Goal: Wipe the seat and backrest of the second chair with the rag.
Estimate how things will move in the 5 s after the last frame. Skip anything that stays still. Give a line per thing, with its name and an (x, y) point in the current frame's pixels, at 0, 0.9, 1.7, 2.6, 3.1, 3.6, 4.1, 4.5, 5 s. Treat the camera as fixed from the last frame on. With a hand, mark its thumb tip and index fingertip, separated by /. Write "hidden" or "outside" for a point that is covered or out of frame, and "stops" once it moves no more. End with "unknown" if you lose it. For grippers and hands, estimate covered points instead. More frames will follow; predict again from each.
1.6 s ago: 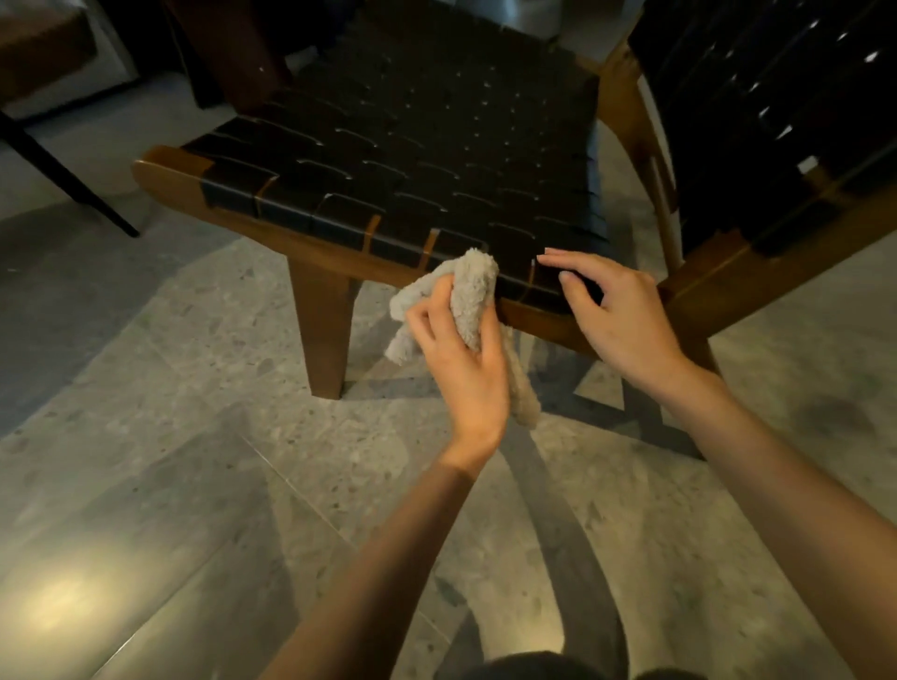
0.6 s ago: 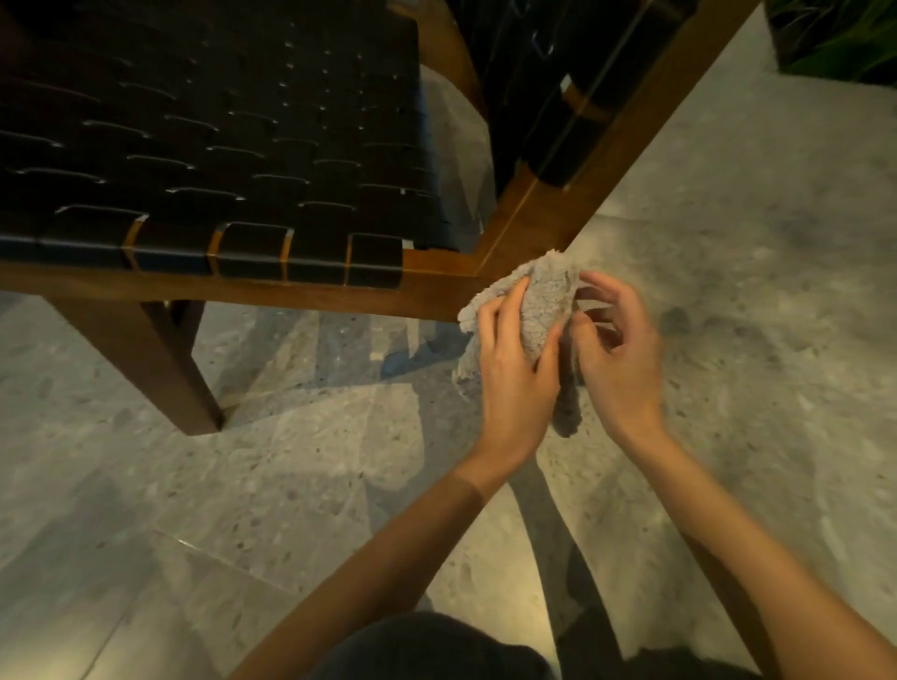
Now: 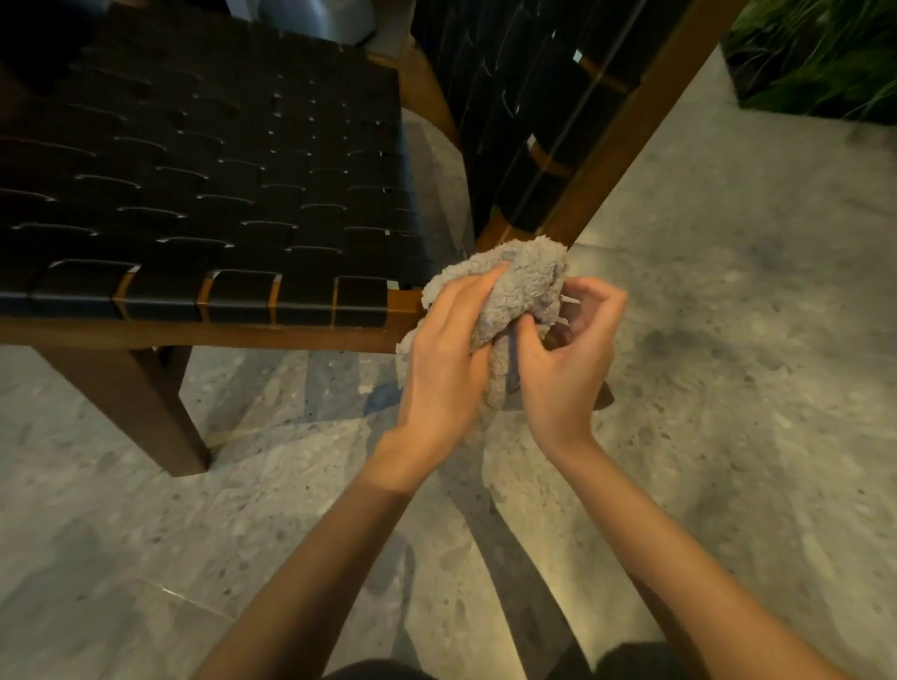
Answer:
gray fluffy rag: (505, 297) outside outside (515, 395) (498, 357) (524, 366) (572, 396) (538, 369) (504, 358)
left hand: (498, 319)/(490, 262) outside outside (481, 404)/(477, 383) (464, 369)/(451, 356) (498, 379)/(492, 368) (544, 394)/(546, 384) (521, 383)/(513, 373) (471, 377)/(458, 373)
right hand: (520, 307)/(560, 280) outside outside (567, 370)/(569, 351) (521, 336)/(534, 293) (518, 368)/(546, 315) (569, 404)/(595, 361) (541, 368)/(562, 322) (492, 367)/(533, 342)

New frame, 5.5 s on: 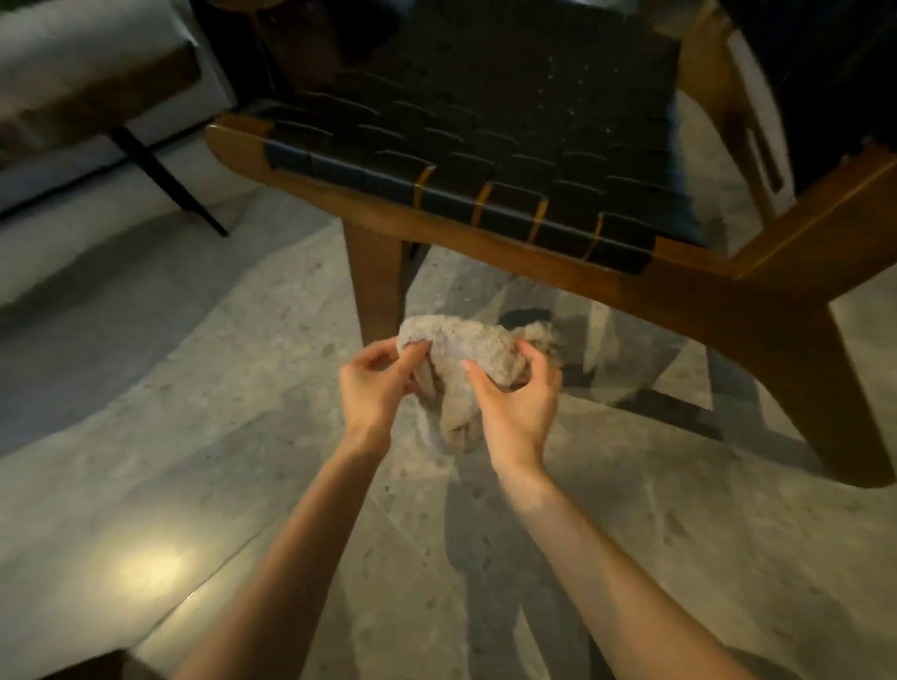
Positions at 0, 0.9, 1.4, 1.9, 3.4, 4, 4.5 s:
gray fluffy rag: (460, 362) (365, 251) (375, 330) (382, 367) (392, 355) (317, 353) outside
left hand: (426, 341)/(420, 347) (350, 228)/(350, 268) (359, 321)/(364, 331) (367, 363)/(372, 363) (372, 333)/(365, 334) (296, 318)/(286, 320) outside
right hand: (465, 360)/(512, 335) (381, 248)/(383, 266) (386, 329)/(386, 335) (387, 370)/(385, 368) (400, 341)/(404, 339) (319, 324)/(320, 310) outside

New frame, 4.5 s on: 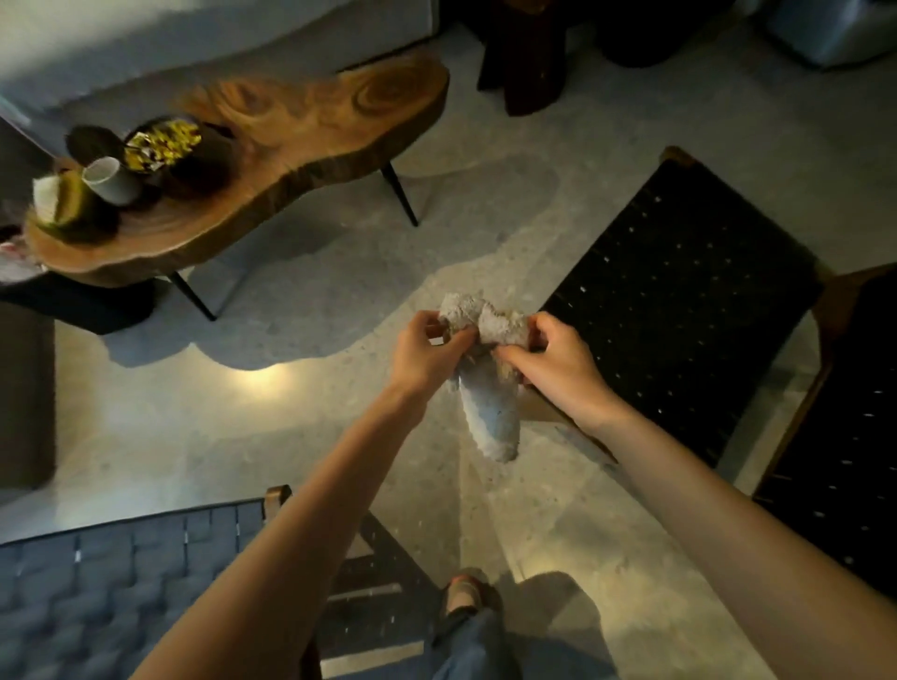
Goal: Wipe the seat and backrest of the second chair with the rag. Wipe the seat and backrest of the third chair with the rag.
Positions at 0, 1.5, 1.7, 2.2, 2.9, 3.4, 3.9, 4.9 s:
gray fluffy rag: (486, 358) outside outside outside (684, 106) (539, 258) (536, 334) (521, 308)
left hand: (470, 327)/(452, 319) outside outside outside (708, 95)/(720, 111) (562, 253)/(569, 270) (555, 324)/(565, 342) (533, 292)/(536, 303)
right hand: (494, 346)/(500, 333) outside outside outside (675, 113)/(664, 117) (517, 260)/(507, 264) (539, 349)/(530, 368) (508, 325)/(502, 331)

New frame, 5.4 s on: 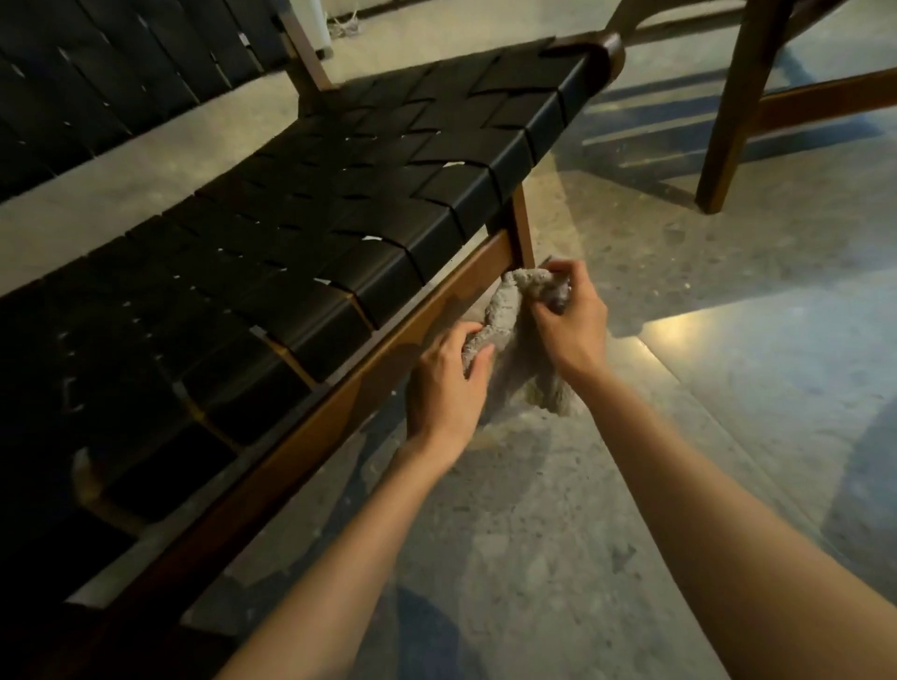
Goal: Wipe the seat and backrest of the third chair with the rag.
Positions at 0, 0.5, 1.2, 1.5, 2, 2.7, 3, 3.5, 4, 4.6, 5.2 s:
gray fluffy rag: (514, 329) (469, 273) (459, 284) (406, 336) (282, 456) (181, 545) (33, 674) (70, 668) (126, 655) outside outside
left hand: (488, 343)/(483, 321) (433, 317)/(438, 264) (453, 316)/(431, 259) (413, 378)/(379, 321) (294, 504)/(230, 458) (131, 619)/(134, 594) outside outside outside outside outside
right hand: (535, 298)/(541, 267) (480, 286)/(482, 219) (483, 288)/(470, 239) (434, 321)/(419, 281) (319, 457)/(308, 419) (213, 555)/(193, 513) (84, 626)/(62, 578) (99, 657)/(90, 654) (155, 654)/(100, 640) (235, 658)/(189, 641) outside

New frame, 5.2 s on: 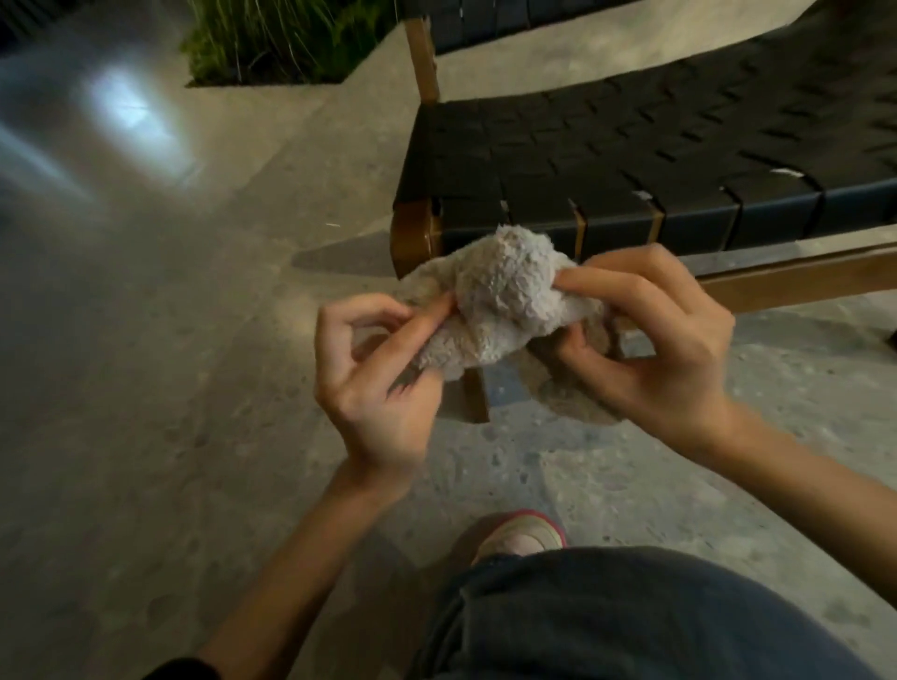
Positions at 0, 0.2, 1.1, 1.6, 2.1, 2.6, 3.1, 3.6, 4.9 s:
gray fluffy rag: (502, 301) (539, 287) outside outside outside outside outside outside outside
left hand: (424, 315)/(421, 284) (453, 270)/(471, 249) outside outside outside outside outside outside outside
right hand: (562, 309)/(558, 264) (595, 277)/(586, 224) outside outside outside outside outside outside outside

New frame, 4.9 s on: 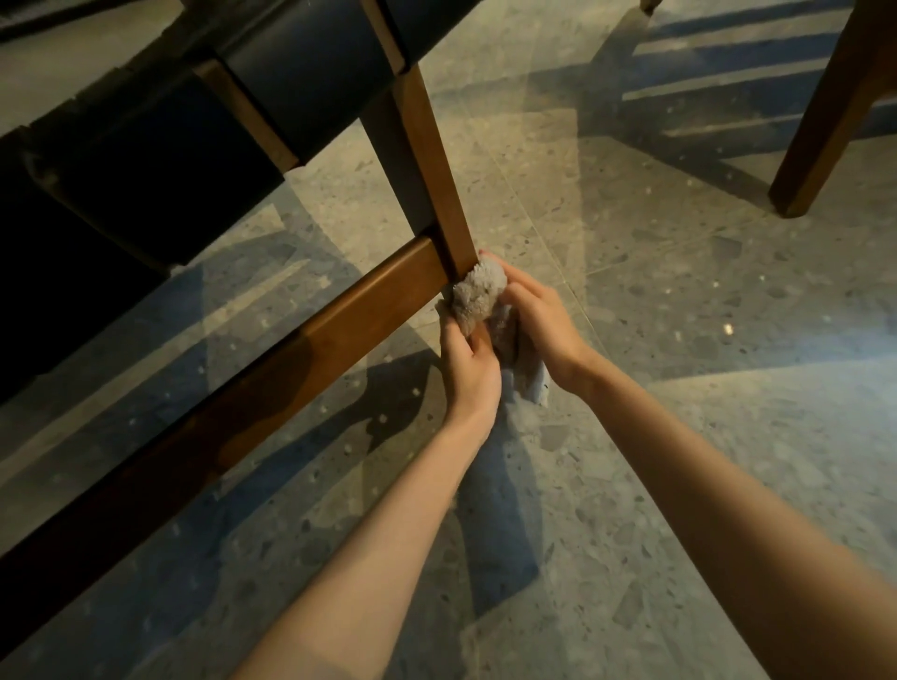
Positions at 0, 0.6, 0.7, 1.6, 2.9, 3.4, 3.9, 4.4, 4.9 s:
gray fluffy rag: (486, 306) (494, 333) (494, 334) hidden hidden hidden hidden hidden hidden
left hand: (481, 327)/(456, 293) (485, 352)/(487, 338) (484, 354)/(490, 351) unknown
right hand: (497, 290)/(476, 258) (494, 303)/(479, 283) (497, 309)/(492, 286) unknown

